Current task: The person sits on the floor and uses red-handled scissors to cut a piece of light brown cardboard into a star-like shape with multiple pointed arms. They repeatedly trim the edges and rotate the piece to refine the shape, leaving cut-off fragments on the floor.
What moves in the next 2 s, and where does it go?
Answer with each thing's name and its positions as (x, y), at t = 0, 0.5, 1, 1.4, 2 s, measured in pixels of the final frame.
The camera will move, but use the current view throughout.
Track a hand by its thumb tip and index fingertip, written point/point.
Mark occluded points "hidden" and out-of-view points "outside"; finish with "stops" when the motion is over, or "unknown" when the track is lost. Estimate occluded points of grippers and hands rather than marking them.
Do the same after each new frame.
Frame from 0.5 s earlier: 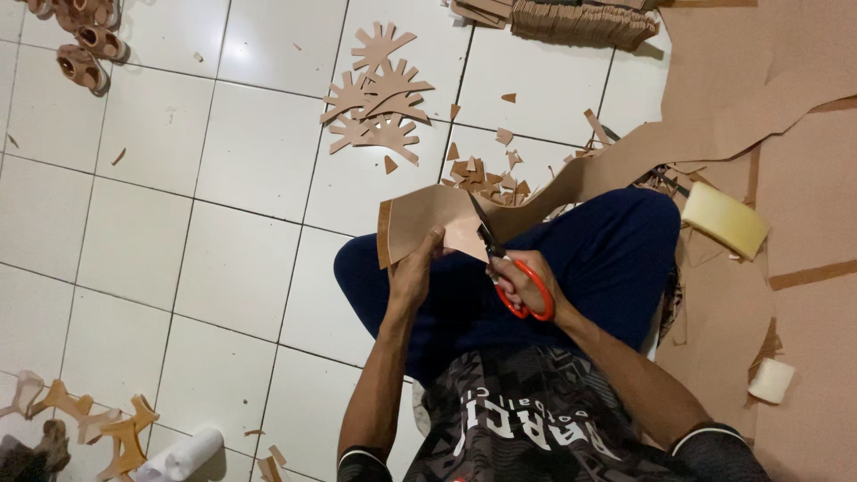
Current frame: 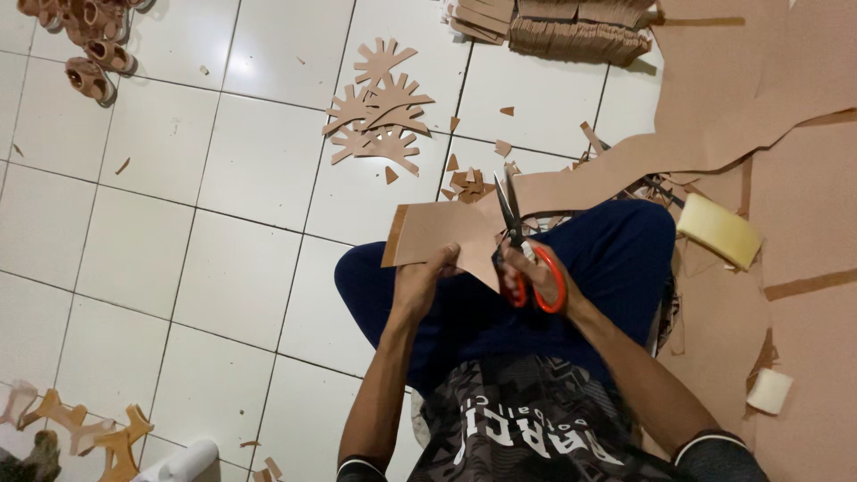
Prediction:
red-handled scissors: (522, 249) (516, 257) (504, 273) stops
curved light brown cardboard piece: (442, 233) (411, 210) (420, 184) (420, 186) (442, 199)
left hand: (452, 245)/(452, 240) (431, 224)/(422, 218) (437, 224)/(431, 212) (443, 226)/(439, 216) (453, 231)/(441, 213)
right hand: (506, 252)/(504, 262) (495, 256)/(502, 235) (485, 277)/(484, 272) (490, 276)/(496, 287) (491, 272)/(490, 279)

